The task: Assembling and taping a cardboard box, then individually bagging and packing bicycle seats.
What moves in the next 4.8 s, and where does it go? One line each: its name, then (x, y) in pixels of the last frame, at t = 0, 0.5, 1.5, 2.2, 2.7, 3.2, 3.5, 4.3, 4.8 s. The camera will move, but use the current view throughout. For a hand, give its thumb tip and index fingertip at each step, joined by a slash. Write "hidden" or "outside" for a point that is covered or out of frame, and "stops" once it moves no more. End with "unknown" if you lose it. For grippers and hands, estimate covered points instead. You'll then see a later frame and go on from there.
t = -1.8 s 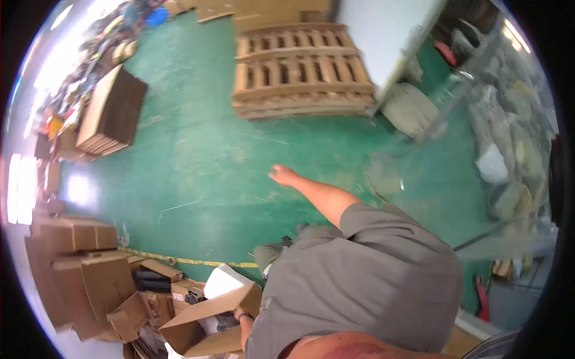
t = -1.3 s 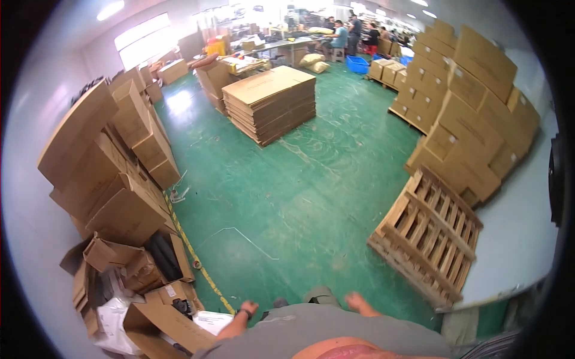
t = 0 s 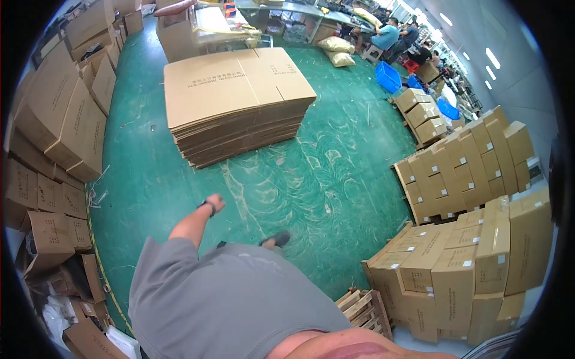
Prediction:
red utility knife: hidden hidden (231, 28) (231, 28) (230, 28) (244, 21) (234, 59) (250, 63) (283, 60)
left hand: (224, 204)/(220, 201) (289, 155)/(286, 155) (294, 94)/(275, 95) (252, 90)/(243, 94) (255, 90)/(245, 92) (256, 90)/(246, 93) (255, 89)/(246, 92) (254, 87)/(245, 91) (247, 87)/(247, 92)
right hand: (295, 260)/(294, 262) (360, 189)/(357, 191) (378, 102)/(378, 104) (298, 44)/(296, 44) (235, 25)/(233, 25) (248, 24)/(247, 24) (240, 59)/(232, 57) (255, 63)/(248, 62) (285, 64)/(278, 63)

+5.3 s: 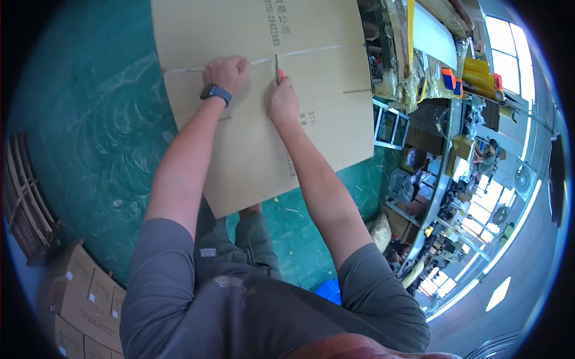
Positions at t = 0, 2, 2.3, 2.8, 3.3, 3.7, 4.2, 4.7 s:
large printed cardboard carton: (265, 85) (297, 71) (338, 102) (504, 226) (504, 194) (484, 167) (461, 136) (444, 177)
red utility knife: (279, 72) (344, 186) (455, 39) stops
white packing strap: (259, 61) (325, 143) stops
left hand: (243, 59)/(236, 66) (202, 178)/(193, 182) (229, 211)/(213, 204) (481, 270)/(488, 236) (518, 178)/(517, 173) (494, 177)/(490, 175) (467, 163)/(471, 159) (426, 172)/(418, 169)
right hand: (272, 85)/(280, 85) (358, 199)/(358, 202) (478, 184)/(479, 170) (381, 226)/(379, 225) (402, 210)/(399, 207) (490, 192)/(493, 185) (476, 155)/(476, 149) (486, 158)/(486, 156)

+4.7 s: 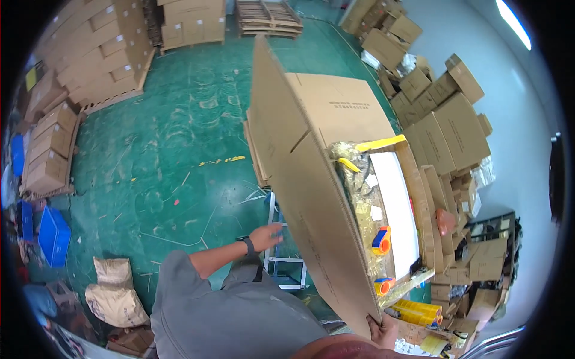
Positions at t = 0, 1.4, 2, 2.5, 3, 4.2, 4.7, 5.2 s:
large printed cardboard carton: (310, 184) (302, 250) (288, 257) (303, 249) (308, 266) (292, 263) (287, 264) (291, 259)
blue and orange tape dispenser: (384, 286) (384, 286) (384, 286) (384, 286) (384, 286) (359, 250) (360, 249) (326, 274)
left hand: (280, 238)/(279, 228) (217, 219)/(223, 187) (236, 251)/(249, 231) (269, 224)/(299, 202) (277, 224)/(277, 193) (301, 263)/(331, 236) (304, 265)/(331, 239) (301, 261)/(329, 238)
right hand: (368, 318)/(370, 313) (393, 301)/(396, 295) (317, 297)/(344, 298) (354, 248)/(374, 236) (319, 272)/(335, 262) (370, 244)/(365, 245) (363, 233)/(362, 239) (328, 286)/(327, 272)

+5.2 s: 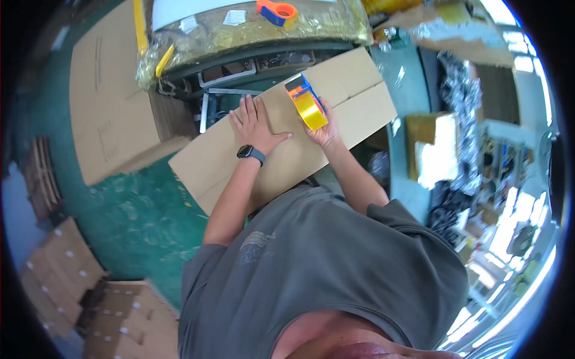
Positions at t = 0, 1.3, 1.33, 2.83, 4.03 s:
large printed cardboard carton: (283, 135) (290, 118) (290, 118) (290, 118) (289, 136)
blue and orange tape dispenser: (307, 102) (315, 107) (313, 107) (298, 107) (278, 71)
left hand: (288, 135)/(258, 99) (313, 102)/(297, 89) (310, 100)/(297, 94) (262, 128)/(238, 94) (289, 139)/(265, 104)
right hand: (323, 99)/(304, 99) (306, 98)/(292, 98) (305, 98)/(291, 98) (308, 101)/(291, 102) (258, 65)/(269, 66)

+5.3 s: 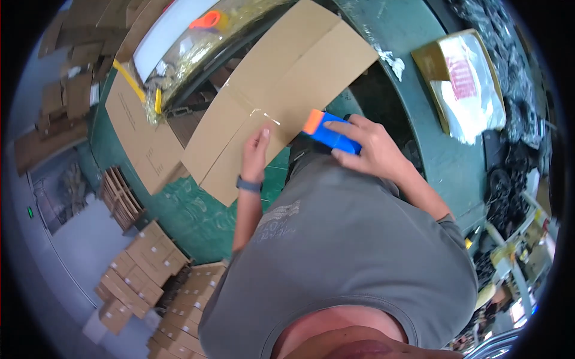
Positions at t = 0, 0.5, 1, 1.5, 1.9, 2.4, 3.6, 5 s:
large printed cardboard carton: (270, 103) (270, 103) (270, 103) (270, 103) (274, 106) (280, 109) (279, 106) (203, 66)
blue and orange tape dispenser: (332, 132) (251, 181) (226, 147) (224, 152) (224, 154) (311, 44) (310, 10) hidden
left hand: (262, 135)/(265, 124) (222, 190)/(234, 151) (171, 216)/(169, 202) (209, 183)/(212, 178) (204, 169)/(215, 171) (194, 171)/(200, 185) (241, 110)/(221, 121) (142, 225)/(143, 209)
right hand: (339, 156)/(331, 129) (272, 207)/(243, 189) (235, 154)/(213, 158) (226, 162)/(218, 159) (225, 162)/(219, 158) (320, 47)/(305, 47) (317, 13)/(313, 6) (419, 40)/(415, 18)

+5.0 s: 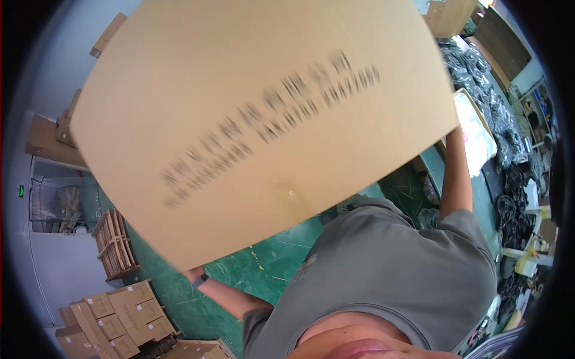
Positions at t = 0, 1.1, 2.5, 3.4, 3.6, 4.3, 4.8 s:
large printed cardboard carton: (265, 121) (289, 114) stops
black bicycle seat: hidden (505, 205) (503, 210) (491, 177) (483, 161) (472, 127) (499, 132)
clear plastic bag: hidden (462, 134) (462, 134) (459, 132) (460, 130) (485, 113) (511, 113)
left hand: (167, 253)/(172, 238) (311, 195)/(317, 205) (466, 164)/(463, 159) (468, 153)/(466, 157) (467, 142)/(465, 144) (495, 121)/(492, 121) (497, 136)/(500, 127)
right hand: (439, 88)/(434, 78) (417, 233)/(416, 238) (489, 225)/(492, 232) (473, 190)/(471, 192) (468, 174)/(471, 180) (467, 145)/(477, 140) (494, 153)/(494, 154)

